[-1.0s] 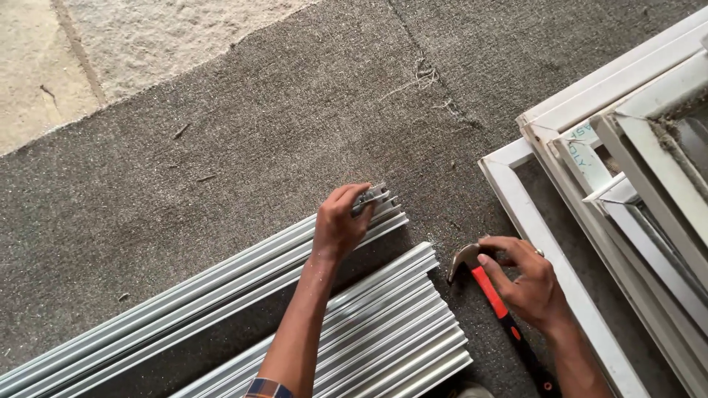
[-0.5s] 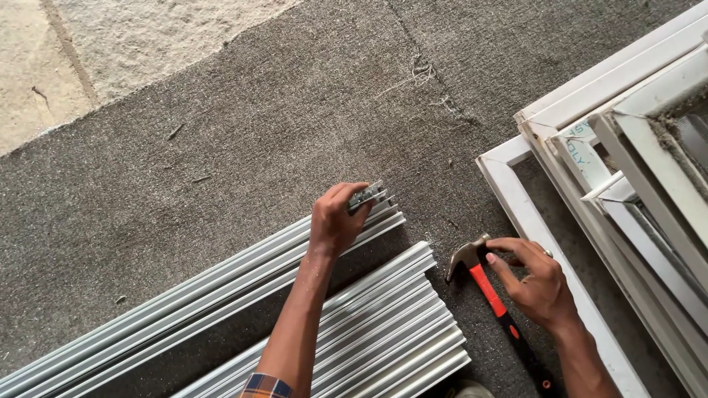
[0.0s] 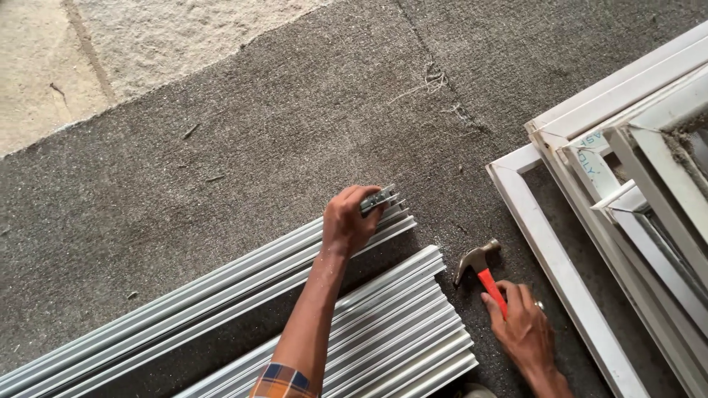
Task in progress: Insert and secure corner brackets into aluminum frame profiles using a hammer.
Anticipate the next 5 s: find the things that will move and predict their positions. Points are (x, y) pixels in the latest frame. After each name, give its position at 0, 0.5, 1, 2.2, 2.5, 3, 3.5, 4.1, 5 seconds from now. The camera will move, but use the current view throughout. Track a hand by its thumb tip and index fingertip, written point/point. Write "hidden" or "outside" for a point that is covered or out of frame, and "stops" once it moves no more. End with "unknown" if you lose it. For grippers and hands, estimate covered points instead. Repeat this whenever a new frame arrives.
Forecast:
claw hammer with red and black handle: (498, 301) (479, 246) (468, 251) (409, 244) (437, 243) (476, 252) (482, 254) (482, 258) (436, 247)
small metal corner bracket: (377, 199) (379, 206) (379, 206) (373, 206) (380, 205) (372, 202) (378, 198) (385, 219) (385, 217)
left hand: (383, 203)/(380, 196) (385, 204)/(382, 197) (383, 204)/(383, 198) (384, 204)/(382, 199) (387, 209)/(385, 200) (380, 204)/(378, 197) (384, 208)/(378, 199) (392, 223)/(387, 211) (394, 221)/(388, 213)
right hand: (487, 299)/(500, 289) (479, 253)/(475, 233) (468, 260)/(466, 226) (429, 248)/(418, 213) (442, 258)/(435, 224) (475, 266)/(479, 230) (484, 268)/(489, 238) (483, 270)/(492, 241) (441, 258)/(438, 226)

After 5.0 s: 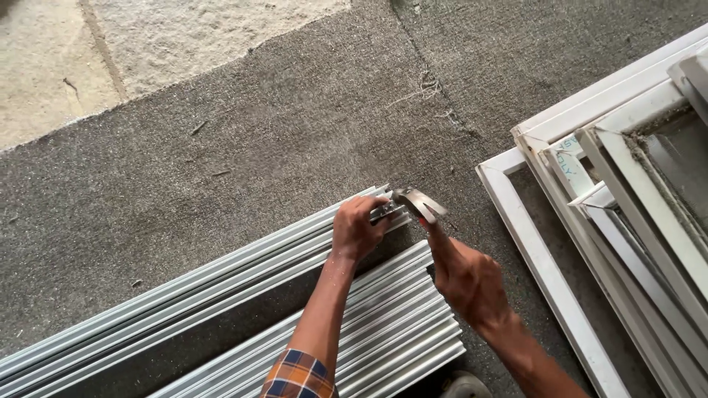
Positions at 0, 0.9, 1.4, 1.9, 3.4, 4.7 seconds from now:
claw hammer with red and black handle: (433, 234) (435, 244) (484, 260) (479, 253) (442, 246) (468, 262)
small metal corner bracket: (384, 211) (384, 221) (389, 206) (393, 220) (395, 227) (432, 227)
left hand: (393, 214)/(387, 207) (390, 225)/(388, 205) (392, 214)/(386, 201) (398, 226)/(393, 214) (398, 228)/(400, 216) (441, 232)/(435, 216)
right hand: (437, 245)/(435, 213) (440, 257)/(439, 223) (484, 272)/(489, 238) (480, 265)/(488, 232) (447, 254)/(445, 222) (459, 246)/(466, 214)

